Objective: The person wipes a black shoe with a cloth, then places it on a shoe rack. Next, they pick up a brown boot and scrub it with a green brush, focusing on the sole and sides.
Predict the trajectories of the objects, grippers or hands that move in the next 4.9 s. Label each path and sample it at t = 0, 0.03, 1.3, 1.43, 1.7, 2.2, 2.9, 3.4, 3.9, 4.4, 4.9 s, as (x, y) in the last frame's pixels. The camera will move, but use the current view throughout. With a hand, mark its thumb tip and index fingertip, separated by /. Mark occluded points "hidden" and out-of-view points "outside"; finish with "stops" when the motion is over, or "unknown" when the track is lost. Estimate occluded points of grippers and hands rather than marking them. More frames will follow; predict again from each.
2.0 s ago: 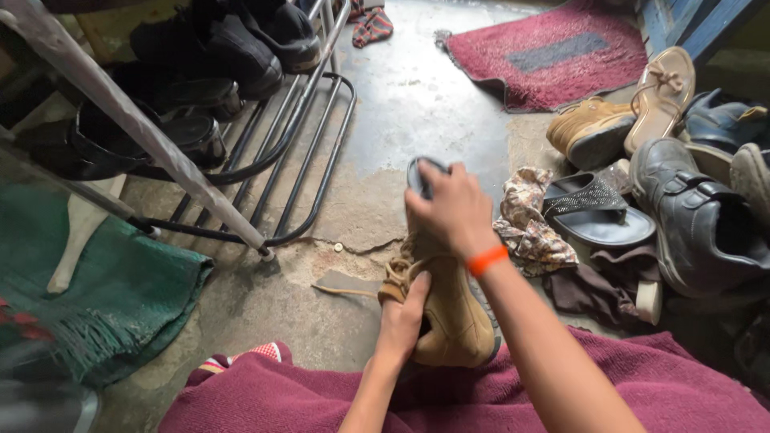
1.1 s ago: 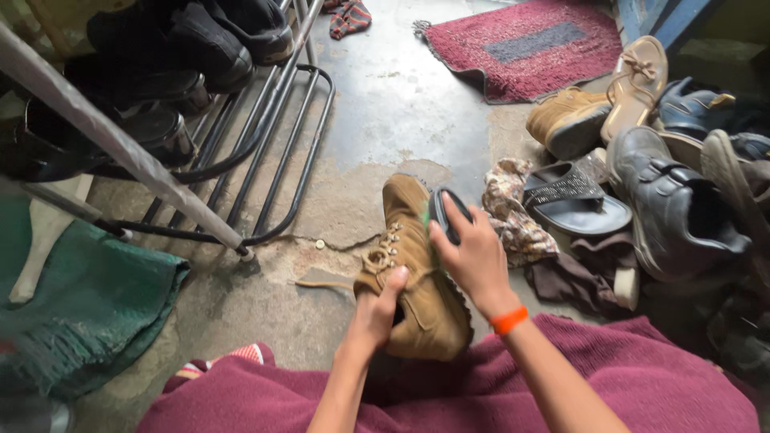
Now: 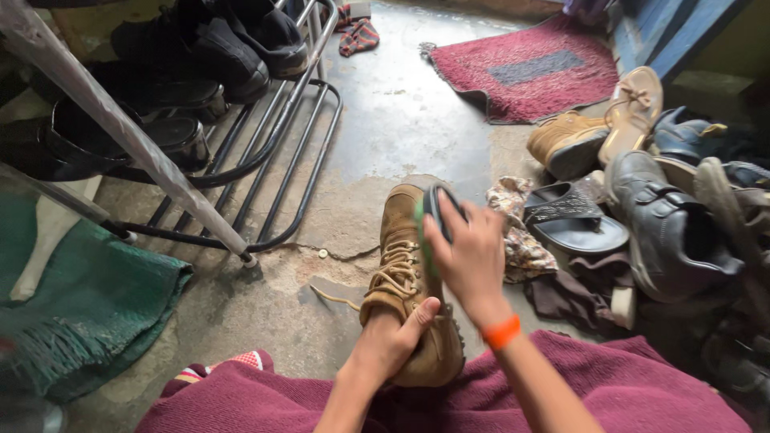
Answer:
tan lace-up boot: (413, 283) (413, 281) (401, 294) (400, 291) (396, 275) (403, 286) (402, 284) (406, 286) (398, 289) (397, 281) (402, 282)
green-bristled scrub brush: (439, 219) (434, 207) (392, 190) (401, 206) (427, 312) (403, 202) (441, 295) (448, 268) (410, 228) (454, 346) (454, 296)
left hand: (434, 304)/(426, 293) (433, 300)/(424, 292) (389, 279)/(401, 278) (390, 279)/(398, 283) (383, 275)/(394, 288) (404, 275)/(403, 276) (401, 281)/(409, 281) (400, 283)/(407, 277) (396, 287)/(406, 273) (397, 286)/(404, 273) (403, 284)/(400, 278)
right hand: (428, 225)/(440, 195) (424, 214)/(435, 188) (378, 198)/(390, 178) (388, 215)/(399, 192) (421, 320)/(433, 283) (387, 206)/(399, 182) (432, 299)/(445, 265) (443, 264)/(454, 237) (397, 241)/(409, 213) (442, 358)/(454, 317) (451, 282)/(458, 258)

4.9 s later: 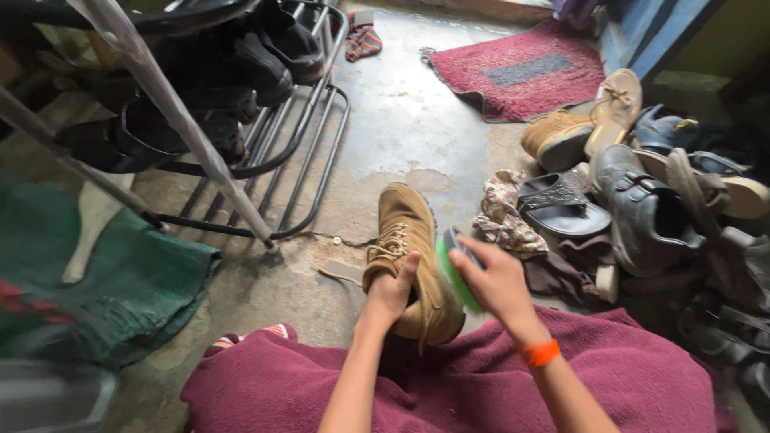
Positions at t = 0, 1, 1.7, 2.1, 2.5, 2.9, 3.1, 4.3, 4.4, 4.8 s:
tan lace-up boot: (413, 259) (420, 261) (425, 261) (411, 263) (426, 255) (431, 272) (451, 260) (458, 229) (458, 230) (437, 217)
green-bristled scrub brush: (458, 267) (480, 323) (483, 238) (439, 225) (496, 319) (538, 341) (541, 314) (523, 198) (522, 168) (484, 265)
left hand: (415, 258)/(410, 257) (426, 253)/(408, 263) (437, 253)/(410, 270) (417, 254)/(410, 263) (433, 249)/(418, 268) (492, 304)/(448, 298) (493, 322)/(472, 312) (436, 172)/(455, 190) (430, 173)/(449, 190) (391, 169)/(411, 181)
right hand: (456, 254)/(461, 235) (467, 341)/(476, 307) (478, 232)/(484, 213) (429, 238)/(437, 210) (486, 340)/(492, 303) (535, 338)/(541, 310) (542, 306)/(545, 281) (493, 211)/(566, 168) (490, 194)/(565, 149) (459, 275)/(518, 224)

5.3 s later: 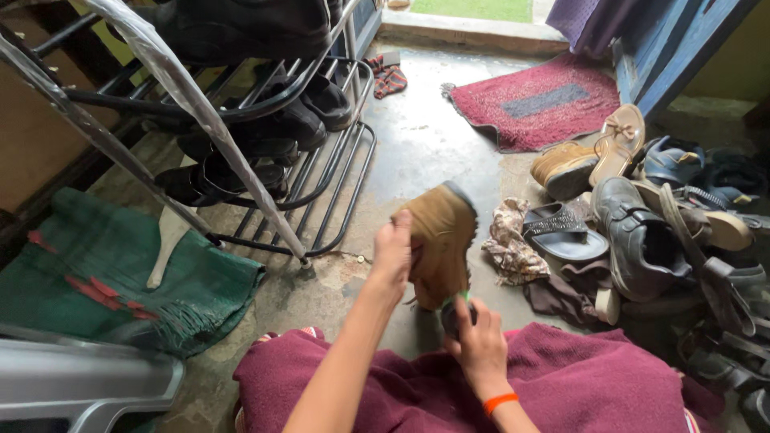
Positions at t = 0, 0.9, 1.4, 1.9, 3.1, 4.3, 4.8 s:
tan lace-up boot: (440, 243) (451, 245) (436, 238) (419, 262) (465, 306) (439, 233) (430, 242)
green-bristled scrub brush: (456, 316) (473, 291) (431, 260) (402, 194) (462, 253) (459, 252) (460, 312)
left hand: (402, 210)/(420, 216) (421, 203)/(433, 219) (395, 219)/(435, 233) (356, 216)/(409, 213) (429, 265)/(481, 272) (368, 211)/(442, 206) (366, 209)/(412, 205)
right hand: (454, 334)/(459, 291) (458, 303)/(499, 263) (413, 278)/(424, 240) (380, 220)/(398, 206) (453, 253)/(464, 246) (437, 262)/(461, 231) (448, 325)/(471, 295)

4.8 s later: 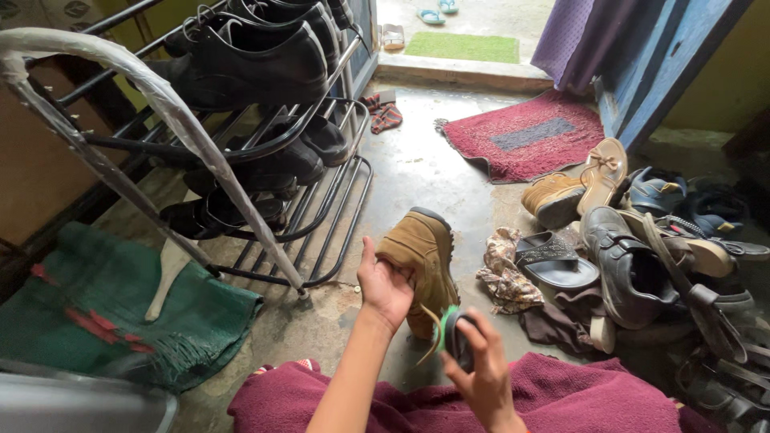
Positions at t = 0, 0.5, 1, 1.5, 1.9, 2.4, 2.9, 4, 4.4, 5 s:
tan lace-up boot: (425, 268) (441, 296) (470, 290) (504, 327) (454, 308) (444, 275) (414, 281) (472, 334) (470, 309) (450, 267)
green-bristled scrub brush: (455, 337) (426, 227) (470, 242) (464, 231) (457, 219) (471, 301) (471, 318) (459, 289) (452, 201) (458, 312)
left hand: (363, 237)/(407, 233) (385, 250)/(438, 250) (398, 269)/(459, 271) (423, 302)/(477, 332) (400, 273)/(467, 279) (378, 257)/(442, 250) (344, 264)/(398, 253) (424, 297)/(479, 327) (421, 269)/(482, 280) (395, 246)/(442, 248)
right hand: (443, 351)/(465, 320) (415, 245)/(416, 214) (420, 262)/(430, 243) (436, 300)/(443, 282) (438, 233)/(451, 200) (450, 311)/(479, 288) (454, 328)/(473, 299) (444, 286)/(458, 279) (436, 215)/(450, 180) (433, 325)/(461, 299)

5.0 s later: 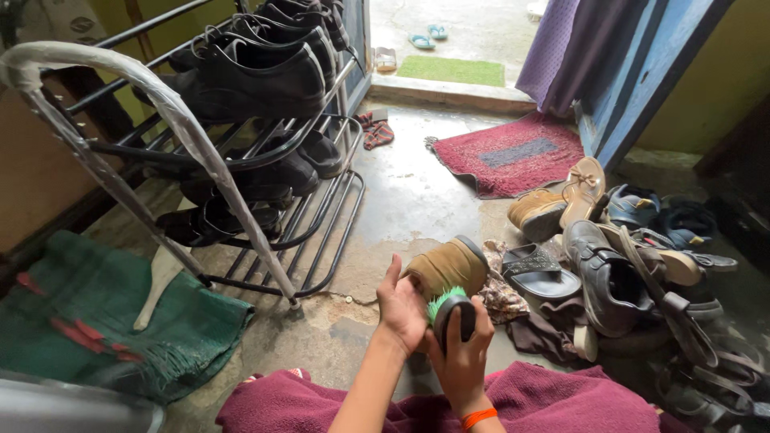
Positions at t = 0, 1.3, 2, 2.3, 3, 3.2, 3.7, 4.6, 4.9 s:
tan lace-up boot: (445, 274) (410, 308) (423, 347) (416, 321) (391, 300) (387, 296) (385, 300) (409, 296) (404, 293)
green-bristled scrub brush: (452, 318) hidden (397, 249) (410, 237) (450, 344) (442, 283) (454, 352) (443, 262) (445, 283)
left hand: (393, 253)/(438, 256) (362, 287)/(407, 277) (374, 307)/(418, 333) (373, 287)/(418, 281) (331, 283)/(361, 273) (331, 282)/(363, 273) (327, 287)/(356, 276) (364, 276)/(396, 271) (360, 279)/(392, 275)
right hand: (428, 331)/(456, 305) (387, 276)/(398, 263) (389, 262)/(397, 249) (394, 250)/(407, 207) (438, 354)/(455, 325) (425, 294)/(450, 261) (439, 361)/(455, 336) (429, 275)/(450, 240) (428, 295)/(452, 262)

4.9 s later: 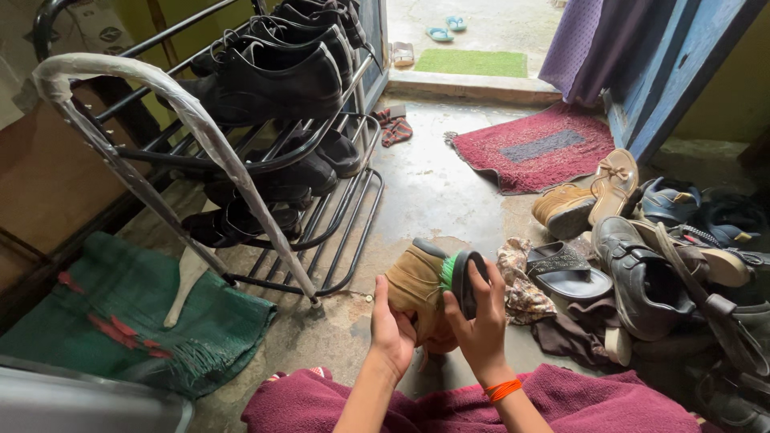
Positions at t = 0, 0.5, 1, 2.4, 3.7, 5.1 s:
tan lace-up boot: (422, 292) (423, 290) (425, 289) (437, 296) (429, 289) (416, 288)
green-bristled scrub brush: (464, 281) (465, 293) (468, 306) (488, 331) (478, 325) (473, 319)
right hand: (447, 294)/(471, 260) (445, 304)/(469, 274) (450, 319)/(470, 288) (472, 336)/(509, 309) (457, 336)/(494, 305) (454, 335)/(483, 300)

